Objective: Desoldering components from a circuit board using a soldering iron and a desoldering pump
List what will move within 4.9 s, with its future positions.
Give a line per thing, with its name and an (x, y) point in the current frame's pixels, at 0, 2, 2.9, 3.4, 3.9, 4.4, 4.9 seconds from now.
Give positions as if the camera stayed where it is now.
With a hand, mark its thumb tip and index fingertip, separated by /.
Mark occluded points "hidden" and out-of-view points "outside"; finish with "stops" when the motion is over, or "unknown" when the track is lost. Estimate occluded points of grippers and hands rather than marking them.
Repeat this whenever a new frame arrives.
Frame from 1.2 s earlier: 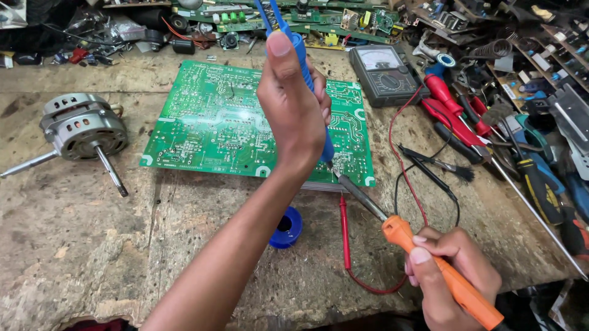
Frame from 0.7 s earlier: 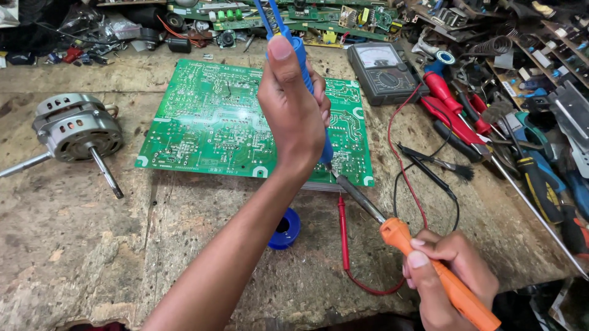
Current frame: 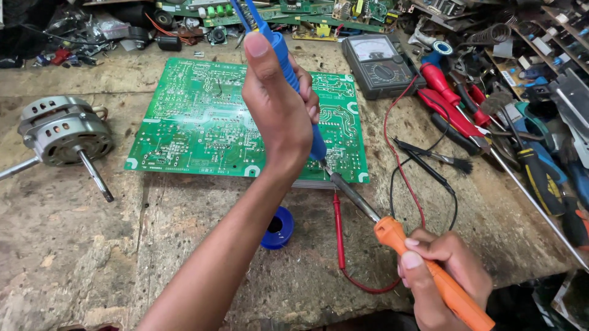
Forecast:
orange-handled soldering iron: (392, 235) (437, 248) (409, 237) (400, 236) (396, 230) (411, 215) (411, 214)
blue desoldering pump: (281, 53) (243, 306) (177, 121) (271, 6) (230, 35) (244, 41) (269, 38)
left hand: (251, 45)/(291, 78) (332, 283)/(319, 290) (178, 130)/(205, 164) outside/(282, 47) (237, 23)/(266, 61) (252, 29)/(278, 69) (234, 29)/(284, 66)
right hand: (411, 254)/(410, 260) (467, 277)/(440, 289) (427, 256)/(427, 250) (413, 257)/(414, 251) (416, 245)/(414, 244) (434, 227)/(434, 230) (433, 229)/(432, 230)

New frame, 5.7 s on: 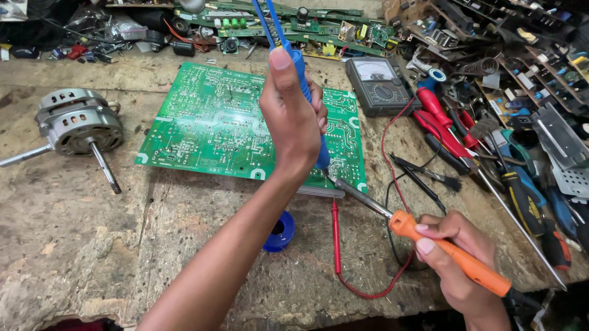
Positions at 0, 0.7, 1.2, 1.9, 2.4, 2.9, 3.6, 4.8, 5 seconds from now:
orange-handled soldering iron: (405, 225) (477, 241) (485, 281) (500, 245) (421, 208) (418, 213) (417, 208) (406, 227) (406, 228)
blue desoldering pump: (298, 64) (322, 113) (325, 326) (320, 273) (314, 37) (289, 53) (299, 59) (295, 63) (288, 58)
left hand: (277, 62)/(308, 91) (343, 159)/(306, 140) (306, 306)/(296, 319) (338, 309)/(303, 274) (301, 19)/(310, 73) (265, 50)/(300, 84) (281, 55)/(304, 86) (276, 61)/(298, 90) (265, 55)/(300, 86)
right hand: (424, 242)/(425, 242) (498, 271)/(494, 258) outside/(502, 310) (538, 294)/(513, 266) (447, 217)/(442, 216) (445, 223)/(443, 225) (444, 215)/(443, 220) (423, 253)/(416, 246) (423, 254)/(418, 246)

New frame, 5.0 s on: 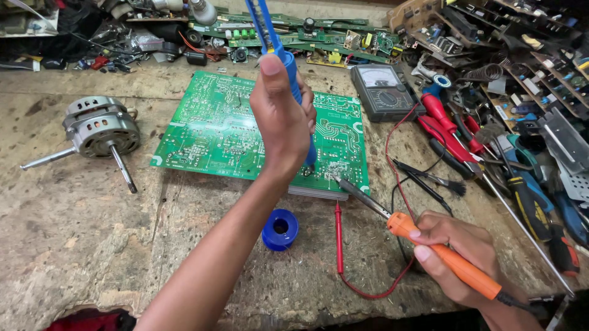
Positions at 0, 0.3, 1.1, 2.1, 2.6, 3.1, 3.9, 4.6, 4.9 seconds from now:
orange-handled soldering iron: (403, 226) (404, 224) (406, 224) (499, 220) (484, 237) (423, 280) (506, 237) (420, 205) (416, 198)
blue desoldering pump: (289, 66) (296, 67) (299, 82) (325, 111) (340, 306) (255, 326) (324, 223) (250, 50) (273, 49)
left hand: (268, 64)/(301, 91) (271, 66)/(307, 94) (275, 79)/(312, 98) (369, 154)/(324, 140) (317, 284)/(312, 290) (335, 305)/(334, 324) (366, 274)/(313, 237) (203, 15)/(263, 65) (225, 18)/(287, 68)
right hand: (419, 251)/(415, 244) (423, 248)/(419, 241) (425, 247)/(423, 242) (525, 251)/(515, 232) (533, 295)/(508, 273) (463, 317)/(454, 318) (527, 277)/(533, 253) (435, 229)/(430, 217) (409, 227)/(414, 219)

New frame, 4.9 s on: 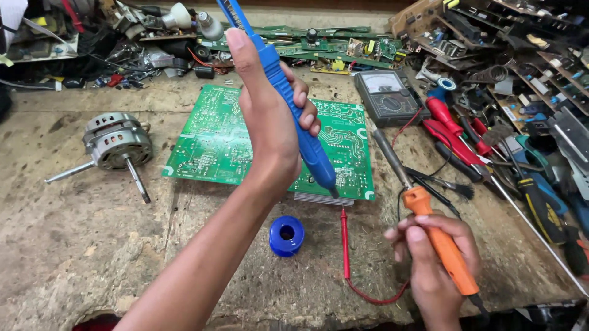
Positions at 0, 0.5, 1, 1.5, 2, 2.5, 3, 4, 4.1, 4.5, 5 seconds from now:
orange-handled soldering iron: (419, 202) (399, 190) (401, 188) (402, 202) (419, 219) (416, 221) (406, 230) (407, 221) stops
blue desoldering pump: (273, 66) (316, 71) (311, 73) (302, 64) (299, 77) (292, 86) (292, 88) (269, 94) stops
left hand: (228, 42)/(287, 82) (271, 44)/(333, 90) (266, 46)/(328, 88) (274, 51)/(312, 88) (276, 72)/(308, 98) (275, 83)/(299, 102) (277, 83)/(297, 104) (279, 87)/(297, 108) stops
right hand: (413, 231)/(418, 222) (366, 231)/(402, 210) (363, 221)/(399, 208) (382, 237)/(402, 224) (445, 234)/(441, 228) (439, 231)/(438, 231) (428, 242)/(426, 241) (429, 227)/(430, 235) (428, 226)/(428, 231) stops

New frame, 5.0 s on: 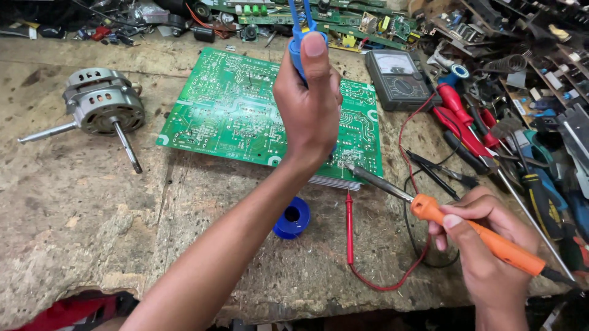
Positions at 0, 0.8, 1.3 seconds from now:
blue desoldering pump: (295, 52) (322, 58) (315, 63)
left hand: (315, 45)/(325, 73) (307, 55)/(327, 79) (293, 62)/(325, 83)

